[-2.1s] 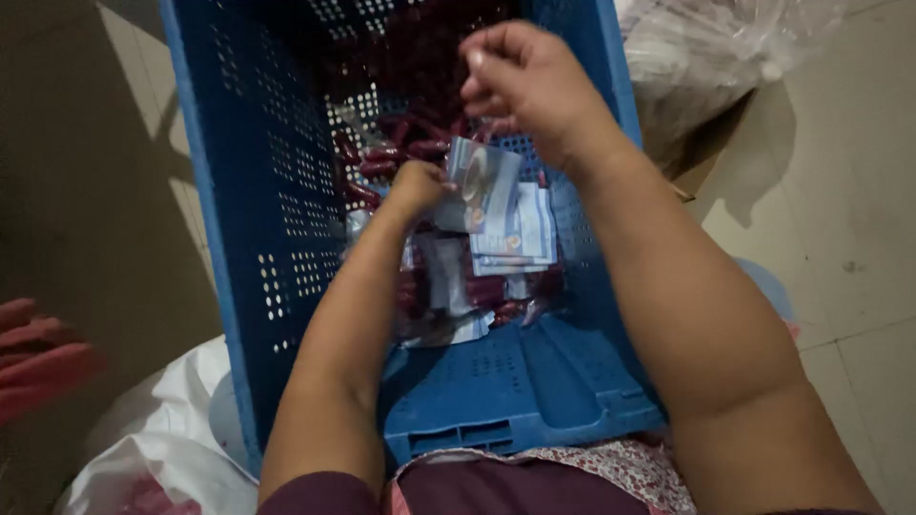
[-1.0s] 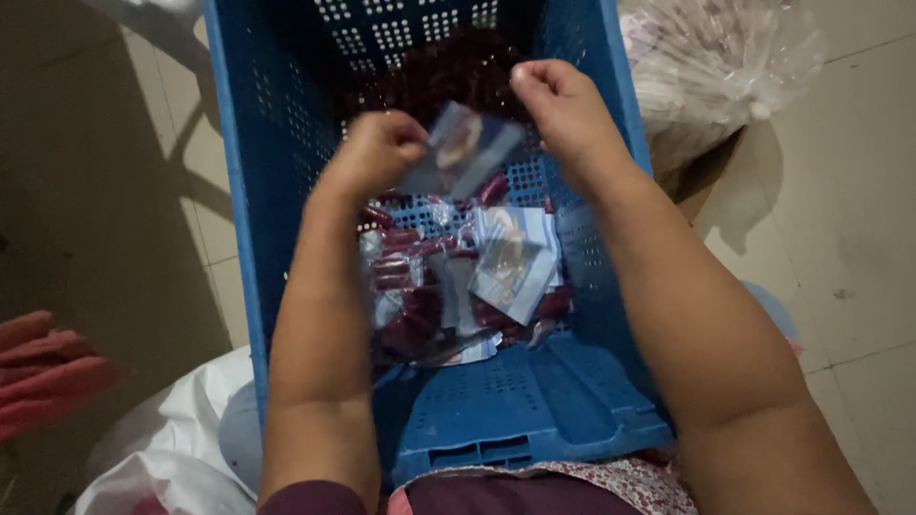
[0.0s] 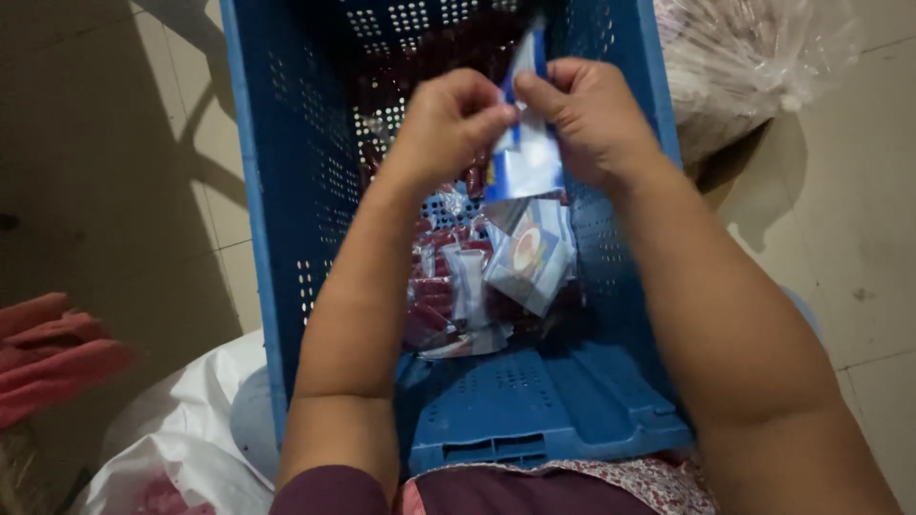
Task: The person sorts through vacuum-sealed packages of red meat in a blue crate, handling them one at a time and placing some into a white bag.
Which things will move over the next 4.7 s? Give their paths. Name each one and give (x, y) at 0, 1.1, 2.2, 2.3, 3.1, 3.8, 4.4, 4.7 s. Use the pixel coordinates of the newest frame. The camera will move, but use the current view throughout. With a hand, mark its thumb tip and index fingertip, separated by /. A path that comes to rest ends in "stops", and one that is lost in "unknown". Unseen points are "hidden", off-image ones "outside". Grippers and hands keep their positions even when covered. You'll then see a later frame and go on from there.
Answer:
printed plastic sausage pouch: (521, 132) (512, 131) (515, 168) (517, 171) (521, 180) (524, 157) (505, 76) (510, 76)
small red sausage: hidden hidden (420, 154) (442, 112) (511, 106) hidden hidden hidden
left hand: (514, 114)/(504, 114) (514, 111)/(506, 110) (419, 161)/(411, 157) (432, 125)/(423, 114) (509, 119)/(513, 80) (516, 139)/(515, 140) (472, 71)/(458, 80) (502, 92)/(468, 93)
right hand: (513, 80)/(522, 94) (523, 66)/(549, 95) (528, 112)/(526, 100) (530, 113)/(527, 101) (529, 101)/(528, 95) (522, 105)/(517, 110) (575, 21)/(498, 62) (526, 71)/(524, 51)

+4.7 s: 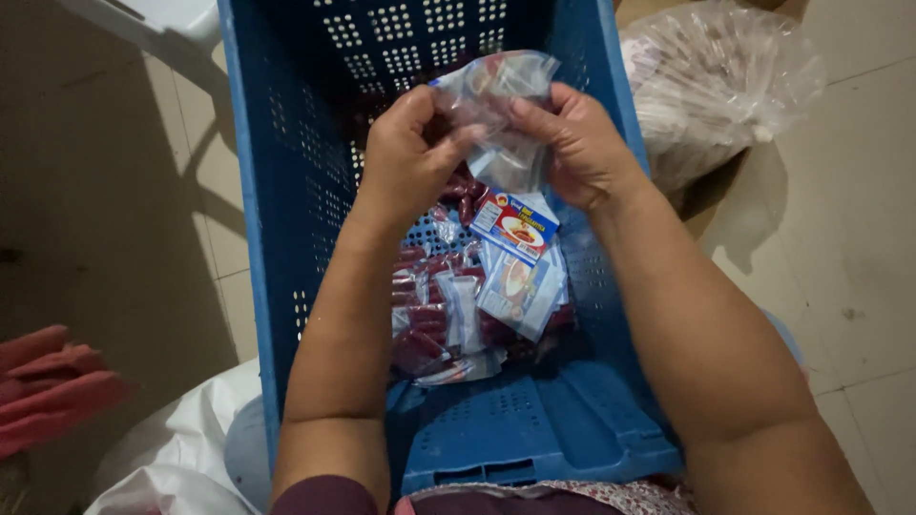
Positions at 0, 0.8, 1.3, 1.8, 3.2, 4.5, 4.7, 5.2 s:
printed plastic sausage pouch: (495, 114) (503, 124) (519, 119) (537, 109) (499, 136) (500, 131) (515, 100) (524, 103)
left hand: (488, 129)/(457, 130) (461, 128)/(441, 138) (401, 150)/(401, 123) (402, 236)/(392, 216) (481, 135)/(465, 144) (438, 125)/(436, 93) (422, 121)/(415, 98) (419, 215)/(414, 207)
right hand: (510, 110)/(508, 91) (501, 111)/(503, 98) (513, 114)/(520, 90) (545, 105)/(540, 81) (514, 82)/(478, 105) (524, 74)/(484, 95) (582, 42)/(532, 36) (588, 49)/(517, 72)

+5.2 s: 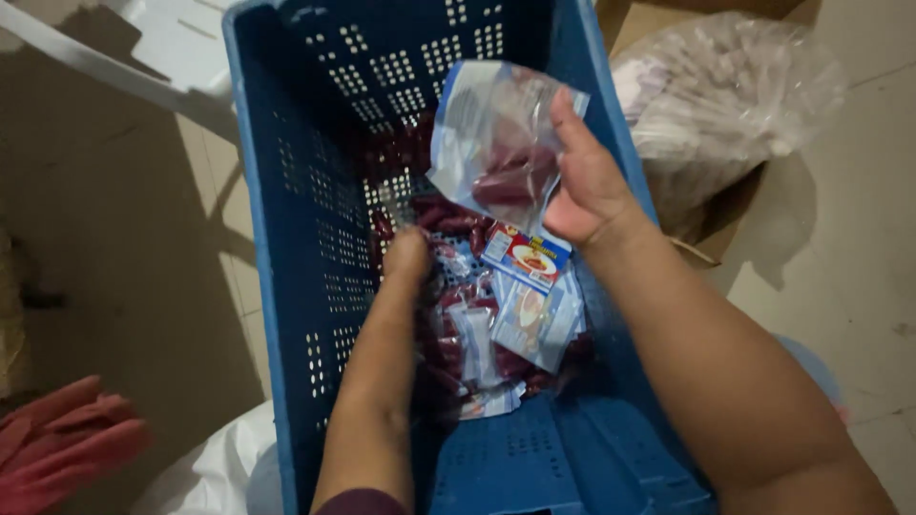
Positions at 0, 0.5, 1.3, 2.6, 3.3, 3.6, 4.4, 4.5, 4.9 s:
printed plastic sausage pouch: (504, 146) (493, 157) (497, 172) (505, 151) (488, 177) (493, 178) (484, 174) (485, 174) (504, 160)
strips of clear sausage casing: (401, 207) (335, 130) (427, 127) (414, 210) (399, 141) (411, 135) (394, 138) (387, 138) (383, 154)
left hand: (425, 247)/(420, 239) (358, 144)/(363, 131) (450, 173)/(446, 160) (428, 213)/(426, 216) (464, 150)/(445, 146) (473, 155)/(454, 145) (440, 173)/(431, 163) (445, 171)/(409, 167) (409, 170)/(404, 155)
right hand: (560, 93)/(495, 116) (547, 99)/(489, 119) (485, 138)/(481, 162) (574, 88)/(508, 95) (480, 161)/(479, 152) (494, 135)/(480, 147) (501, 136)/(472, 142) (500, 138)/(471, 148) (537, 120)/(506, 129)

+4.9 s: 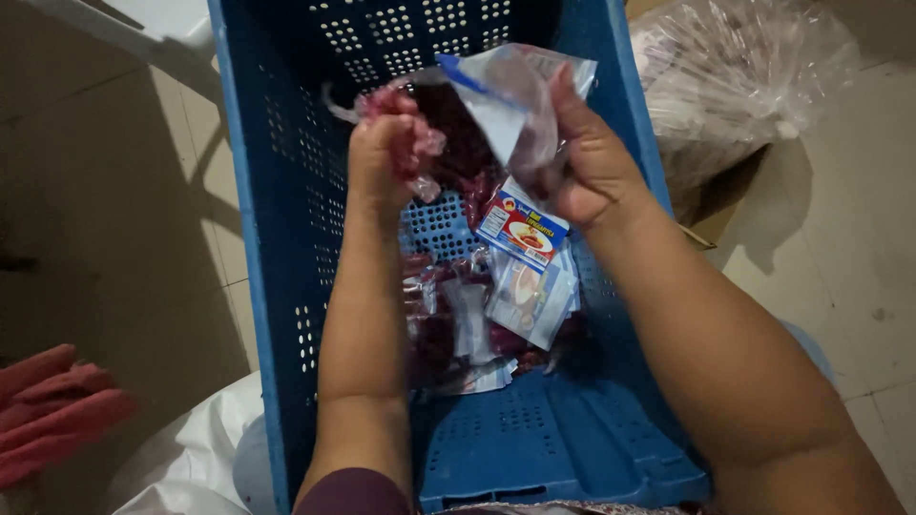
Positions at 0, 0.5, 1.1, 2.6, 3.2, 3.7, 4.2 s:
printed plastic sausage pouch: (521, 117) (507, 122) (498, 120) (467, 158) (452, 165) (450, 171) (537, 82)
strips of clear sausage casing: (386, 109) (416, 184) (372, 81) (325, 110) (364, 125) (369, 129) (313, 134)
left hand: (413, 127)/(409, 112) (432, 201)/(426, 194) (416, 106)/(409, 87) (383, 111)/(370, 117) (453, 156)/(440, 145) (440, 159)/(425, 163) (377, 130)/(351, 143)
right hand: (561, 72)/(523, 84) (602, 45)/(499, 66) (581, 46)/(484, 69) (504, 105)/(469, 118) (473, 105)/(441, 128) (470, 101)/(432, 137) (604, 33)/(549, 32)

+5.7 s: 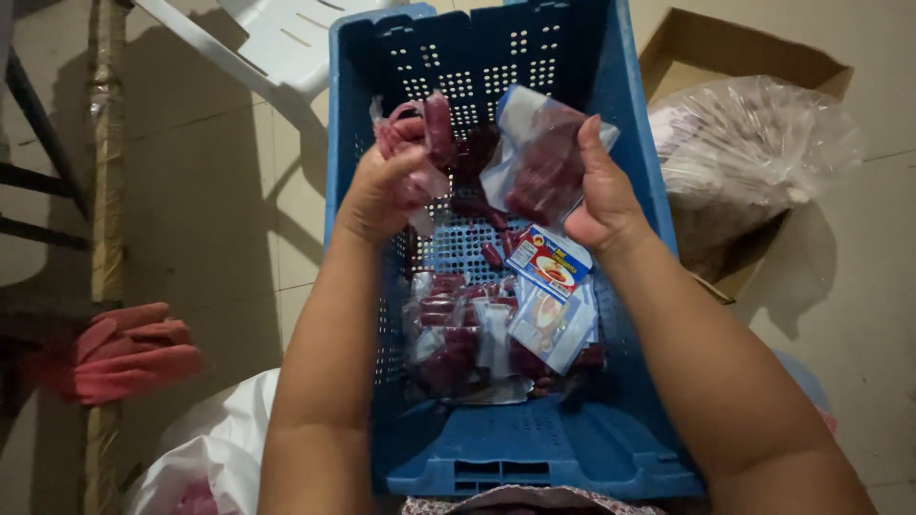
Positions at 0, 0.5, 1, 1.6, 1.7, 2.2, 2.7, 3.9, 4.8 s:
printed plastic sausage pouch: (544, 157) (568, 139) (588, 133) (592, 138) (589, 137) (569, 149) (526, 174) (492, 251) (528, 225)
strips of clear sausage casing: (401, 140) (433, 182) (441, 219) (445, 198) (446, 194) (450, 174) (450, 205) hidden hidden
left hand: (424, 155)/(425, 125) (444, 163)/(444, 168) (467, 254)/(448, 248) (450, 196)/(460, 175) (451, 195)/(461, 171) (461, 148)/(453, 136) (487, 176)/(479, 146) (491, 232)/(469, 225) outside
right hand: (597, 120)/(547, 126) (623, 110)/(575, 109) (655, 105)/(608, 106) (655, 101)/(614, 99) (653, 102)/(614, 99) (632, 108)/(585, 113) (571, 120)/(535, 133) (508, 220)/(476, 221) (559, 255)/(542, 176)

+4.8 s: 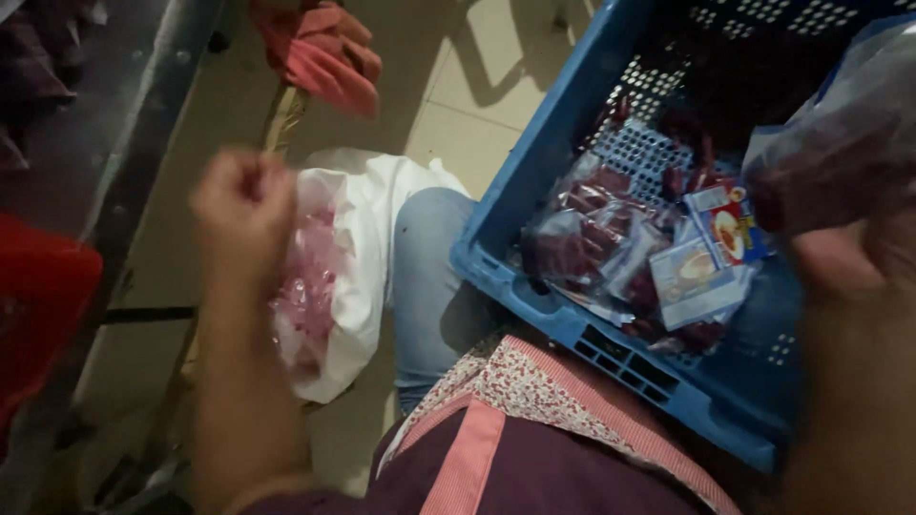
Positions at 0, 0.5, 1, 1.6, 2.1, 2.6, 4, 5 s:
printed plastic sausage pouch: (837, 150) (840, 123) (829, 132) (910, 123) (841, 124) (801, 137) (728, 159) (639, 157)
left hand: (281, 177)/(275, 181) (338, 245)/(329, 244) (302, 231)/(283, 222) (329, 220)/(330, 206) (628, 120)/(641, 87) (735, 110)/(748, 93) (771, 108)/(709, 99) (674, 117)/(655, 116)
right hand: (857, 202)/(914, 100) outside/(869, 92) outside/(874, 101) outside outside/(887, 72) (912, 109)/(846, 89) (745, 125)/(721, 125) outside

